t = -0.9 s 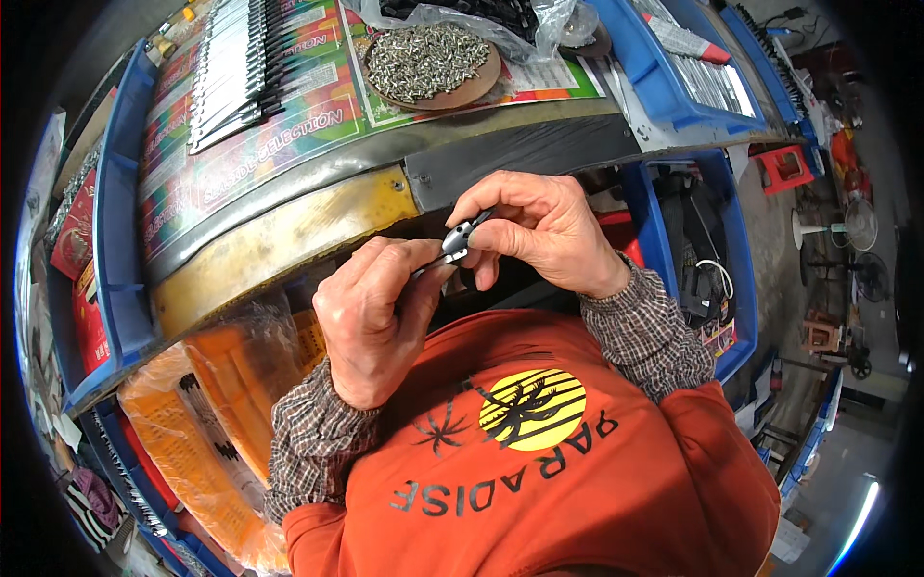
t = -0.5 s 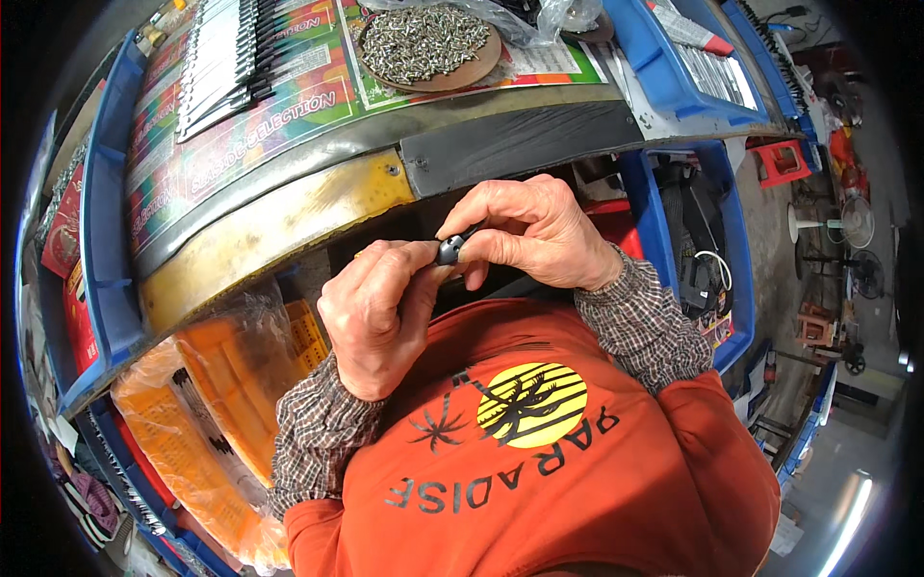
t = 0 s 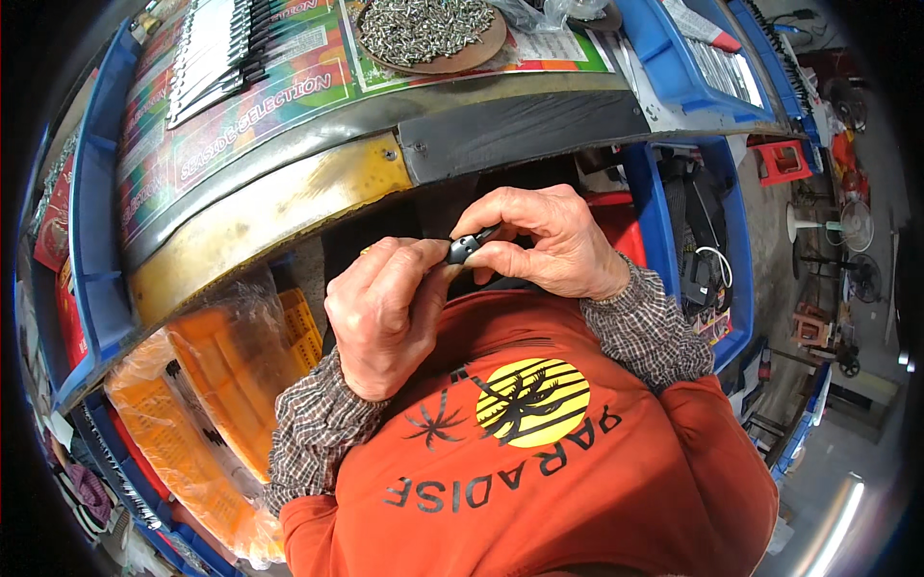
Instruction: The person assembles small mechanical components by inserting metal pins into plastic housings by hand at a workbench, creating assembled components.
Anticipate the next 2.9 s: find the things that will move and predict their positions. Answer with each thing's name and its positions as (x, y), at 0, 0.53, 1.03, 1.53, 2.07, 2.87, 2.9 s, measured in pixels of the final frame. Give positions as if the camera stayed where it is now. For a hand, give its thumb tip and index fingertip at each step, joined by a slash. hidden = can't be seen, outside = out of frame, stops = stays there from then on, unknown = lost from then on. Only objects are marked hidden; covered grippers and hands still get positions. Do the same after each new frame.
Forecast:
black plastic housing with metal piece: (461, 250) (462, 245) (431, 211) (395, 200) (397, 206) (427, 233) (427, 233)
left hand: (444, 263)/(440, 250) (439, 259)/(440, 242) (410, 233)/(407, 212) (375, 223)/(368, 207) (379, 232)/(371, 213) (413, 252)/(406, 231) (414, 252)/(408, 231)
right hand: (471, 254)/(463, 236) (471, 248)/(461, 232) (484, 151)/(481, 124) (466, 84)/(469, 49) (469, 88)/(468, 62) (442, 215)/(445, 203) (442, 217)/(445, 206)

